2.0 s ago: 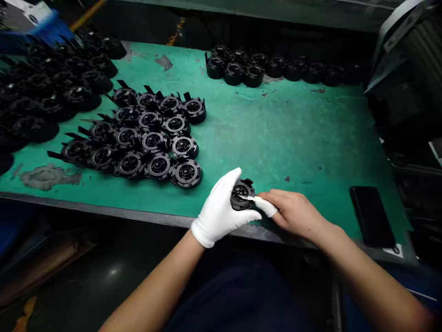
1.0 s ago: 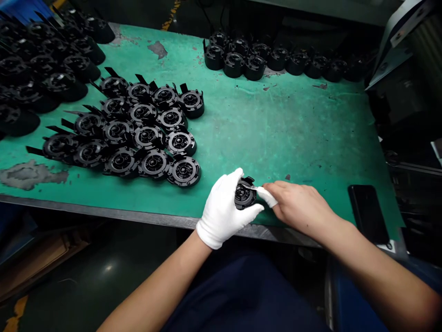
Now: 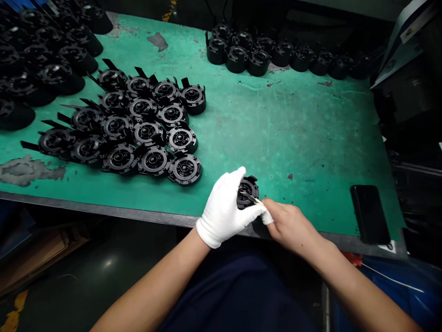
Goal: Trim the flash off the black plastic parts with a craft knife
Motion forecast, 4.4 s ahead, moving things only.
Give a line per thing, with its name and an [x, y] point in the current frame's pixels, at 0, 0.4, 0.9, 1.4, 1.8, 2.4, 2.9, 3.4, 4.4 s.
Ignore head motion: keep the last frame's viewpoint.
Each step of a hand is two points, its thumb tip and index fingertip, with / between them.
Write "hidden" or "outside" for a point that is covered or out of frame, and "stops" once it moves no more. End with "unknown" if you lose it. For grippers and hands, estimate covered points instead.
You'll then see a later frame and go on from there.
craft knife: [256, 201] [258, 196] [260, 193] [278, 188] [263, 188] [262, 185] [271, 193] [261, 201] [265, 207]
left hand: [263, 210]/[246, 171] [263, 211]/[246, 171] [263, 210]/[247, 173] [260, 211]/[248, 206] [260, 206]/[243, 169] [259, 206]/[245, 170] [261, 207]/[247, 173] [262, 208]/[245, 174] [263, 222]/[247, 181]
right hand: [268, 214]/[261, 215] [276, 210]/[260, 200] [282, 207]/[264, 198] [294, 198]/[276, 187] [280, 193]/[266, 185] [286, 188]/[265, 183] [287, 202]/[272, 193] [281, 215]/[263, 204] [284, 224]/[267, 209]

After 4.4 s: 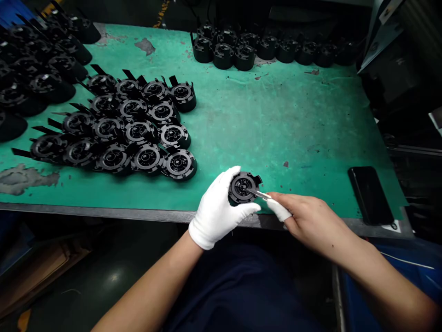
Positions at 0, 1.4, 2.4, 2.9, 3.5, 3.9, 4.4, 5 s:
black round plastic part: [244, 188] [243, 193] [246, 198] [246, 197] [248, 198] [250, 202] [243, 192] [249, 196]
craft knife: [262, 196] [264, 197] [265, 203] [260, 198] [270, 214] [280, 203] [262, 202] [264, 208]
left hand: [260, 209]/[241, 170] [256, 214]/[241, 170] [267, 217]/[241, 180] [262, 210]/[242, 180] [270, 213]/[243, 184] [269, 216]/[248, 184] [251, 215]/[252, 174] [269, 213]/[245, 179]
right hand: [283, 210]/[264, 197] [283, 212]/[267, 196] [280, 217]/[263, 203] [278, 209]/[266, 195] [286, 223]/[273, 209] [293, 217]/[279, 204] [286, 208]/[266, 199] [285, 225]/[266, 210]

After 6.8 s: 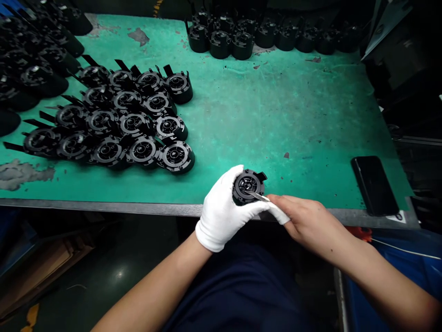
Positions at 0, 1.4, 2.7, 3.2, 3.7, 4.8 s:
black round plastic part: [249, 187] [241, 179] [243, 184] [240, 183] [247, 184] [233, 179]
craft knife: [262, 198] [260, 177] [266, 181] [259, 194] [258, 193] [231, 225]
left hand: [267, 207]/[241, 168] [247, 191]/[241, 150] [247, 192]/[240, 155] [254, 198]/[242, 158] [254, 202]/[255, 161] [244, 193]/[223, 161]
right hand: [284, 213]/[264, 199] [284, 183]/[263, 173] [276, 189]/[266, 184] [280, 203]/[261, 193] [281, 204]/[260, 194] [240, 245]/[230, 245]

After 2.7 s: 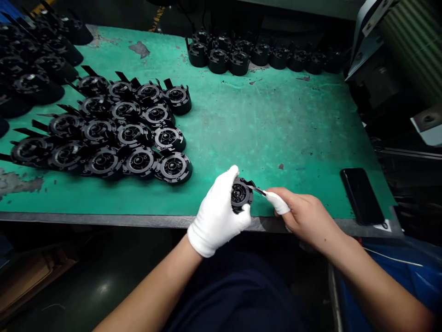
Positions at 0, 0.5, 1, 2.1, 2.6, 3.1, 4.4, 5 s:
black round plastic part: [241, 196] [238, 195] [245, 195] [232, 191] [235, 193] [229, 187] [239, 212] [225, 229]
craft knife: [263, 193] [256, 205] [256, 204] [230, 239] [298, 222] [261, 196] [271, 216] [239, 235]
left hand: [245, 204]/[238, 168] [252, 210]/[241, 170] [252, 214]/[253, 173] [242, 204]/[222, 173] [246, 203]/[224, 176] [243, 208]/[216, 167] [219, 197]/[227, 173] [224, 228]/[225, 218]
right hand: [273, 201]/[263, 195] [277, 215]/[258, 204] [277, 215]/[258, 204] [239, 260]/[229, 260] [280, 236]/[264, 255] [272, 207]/[259, 196] [244, 233]/[240, 198] [246, 240]/[234, 249]

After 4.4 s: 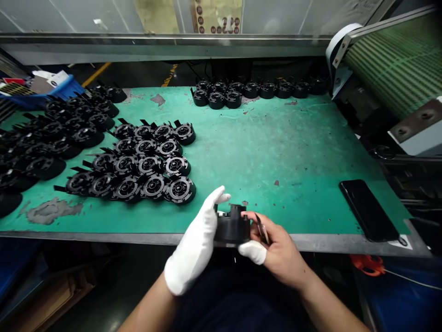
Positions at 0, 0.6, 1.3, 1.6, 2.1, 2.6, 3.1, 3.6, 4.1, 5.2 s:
black round plastic part: [232, 228] [225, 245] [224, 245] [226, 254] [234, 308] [230, 299] [240, 273] [241, 288] [244, 288] [229, 248]
craft knife: [263, 231] [240, 252] [246, 253] [254, 267] [292, 331] outside [275, 283] [294, 311] [289, 313] [243, 256]
left hand: [211, 214]/[222, 193] [225, 244]/[225, 234] [223, 244]/[224, 234] [226, 253]/[224, 241] outside/[229, 311] outside/[226, 282] [251, 320]/[225, 242] [232, 300]/[233, 281] [230, 315]/[239, 294] [233, 253]/[226, 235]
right hand: [238, 247]/[236, 215] [246, 258]/[237, 268] [245, 256]/[239, 263] [238, 266]/[235, 248] [253, 328]/[258, 307] [252, 316]/[246, 272] [257, 272]/[253, 251] [256, 300]/[259, 274] [265, 302]/[263, 268] [250, 263]/[238, 267]

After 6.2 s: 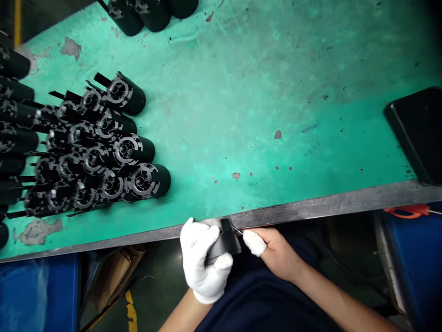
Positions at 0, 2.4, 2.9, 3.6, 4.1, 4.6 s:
black round plastic part: [224, 240] outside [216, 291] [201, 247] stops
craft knife: [240, 232] outside [254, 257] [226, 241] [224, 236] [226, 235]
left hand: [230, 256]/[216, 234] outside outside/[204, 255] [216, 243]/[206, 238] [215, 241]/[209, 242] [216, 241]/[209, 243]
right hand: [247, 236]/[236, 243] outside [231, 272]/[218, 255] [233, 249]/[217, 245] [229, 244]/[214, 242] [230, 243]/[226, 257]

